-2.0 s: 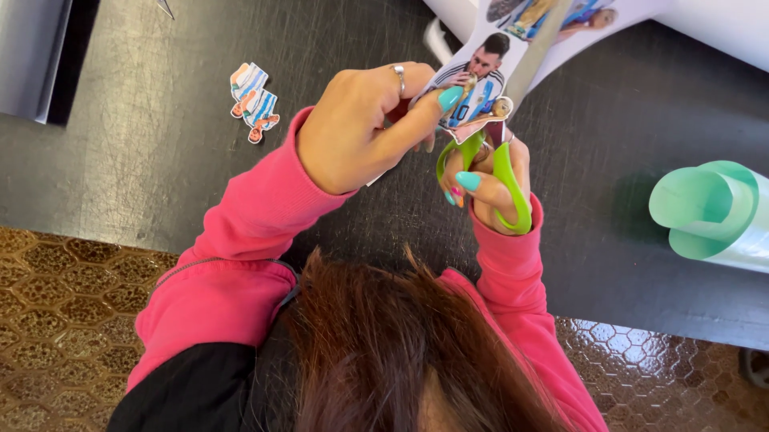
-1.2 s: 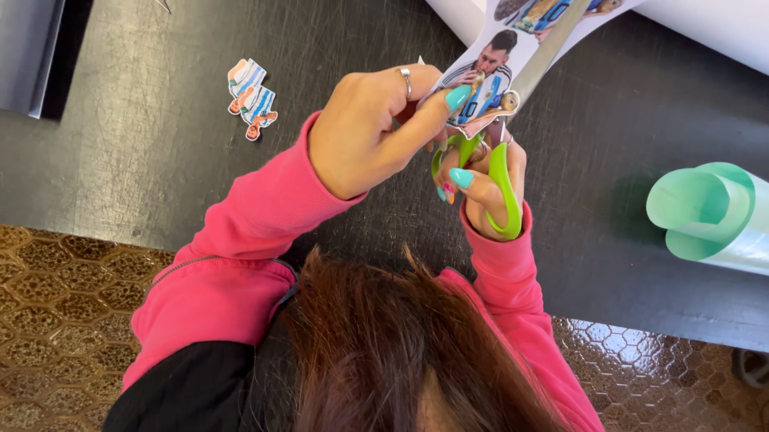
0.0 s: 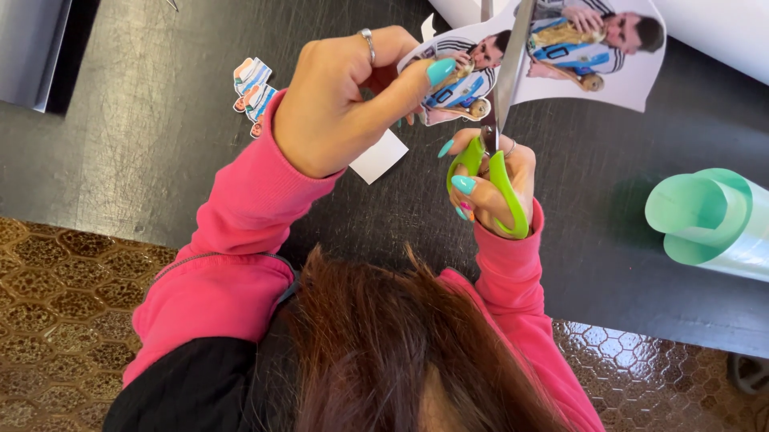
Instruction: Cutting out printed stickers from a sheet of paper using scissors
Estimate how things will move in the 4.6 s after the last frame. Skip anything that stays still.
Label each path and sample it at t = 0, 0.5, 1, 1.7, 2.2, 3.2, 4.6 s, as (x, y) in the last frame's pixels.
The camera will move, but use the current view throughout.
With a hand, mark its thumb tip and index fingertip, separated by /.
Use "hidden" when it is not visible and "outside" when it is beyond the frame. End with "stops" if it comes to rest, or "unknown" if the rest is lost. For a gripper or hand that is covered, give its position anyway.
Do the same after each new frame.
green-handled scissors: (491, 134) (483, 137) (489, 132) (500, 140) (500, 138) (506, 142) (507, 133)
printed footballer sticker sheet: (495, 62) (482, 61) (491, 71) (509, 64) (505, 63) (512, 66) (506, 64)
left hand: (429, 65)/(405, 104) (414, 53)/(392, 93) (434, 71)/(409, 109) (467, 106)/(437, 150) (460, 99)/(423, 141) (472, 104)/(442, 146) (457, 89)/(407, 130)
right hand: (456, 178)/(450, 154) (450, 179)/(444, 157) (458, 182)/(449, 149) (464, 176)/(451, 139) (463, 171)/(464, 147) (472, 174)/(457, 142) (467, 167)/(457, 141)

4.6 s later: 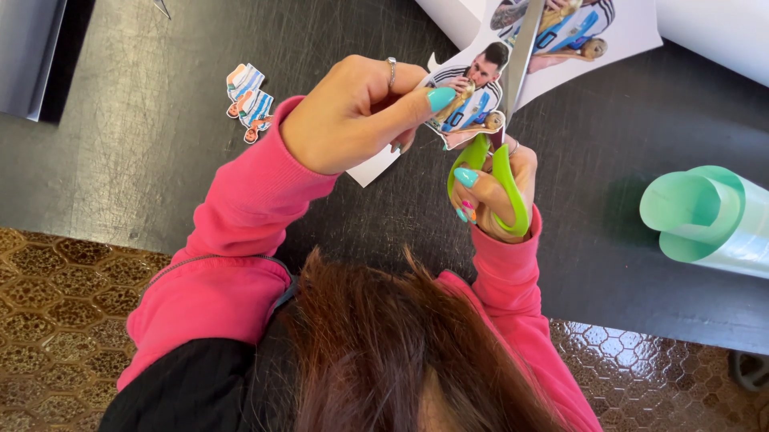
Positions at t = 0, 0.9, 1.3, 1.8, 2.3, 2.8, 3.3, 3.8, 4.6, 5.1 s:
green-handled scissors: (497, 136) (494, 135) (491, 137) (484, 140) (476, 142) (472, 145) (463, 149) (453, 154) (484, 114) (467, 128)
printed footballer sticker sheet: (493, 68) (488, 82) (482, 84) (464, 91) (445, 94) (439, 96) (424, 95) (400, 97) (455, 23) (445, 50)
left hand: (445, 94)/(397, 135) (426, 104)/(378, 133) (422, 99)/(380, 131) (405, 89)/(368, 118) (392, 77)/(352, 114) (385, 81)/(345, 114) (371, 66)/(337, 97) (362, 52)/(347, 81) (430, 39)/(425, 77) (422, 75)/(380, 86)
right hand: (459, 170)/(449, 144) (458, 176)/(449, 145) (457, 177)/(448, 139) (453, 184)/(445, 155) (448, 189)/(439, 161) (446, 188)/(437, 163) (442, 192)/(434, 168) (433, 192)/(426, 173) (448, 142)/(444, 129) (426, 176)/(427, 134)

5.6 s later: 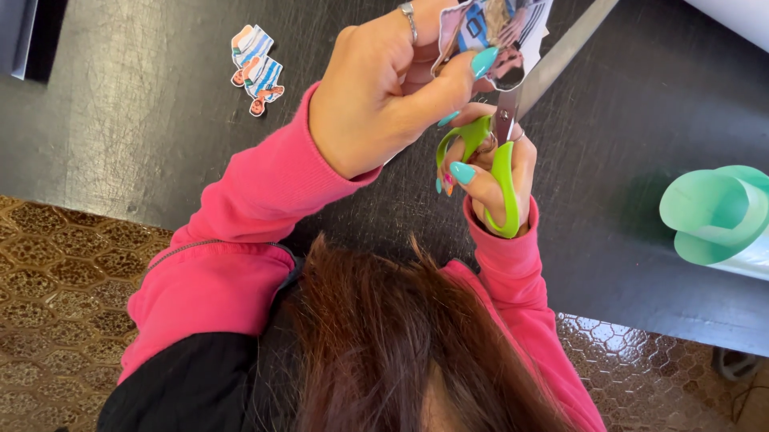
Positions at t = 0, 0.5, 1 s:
printed footballer sticker sheet: (497, 38) (500, 33) (480, 36)
left hand: (467, 61)/(418, 73) (475, 52)/(421, 65) (460, 42)/(399, 57)
right hand: (454, 169)/(458, 123) (455, 171)/(456, 134) (453, 176)/(452, 145)

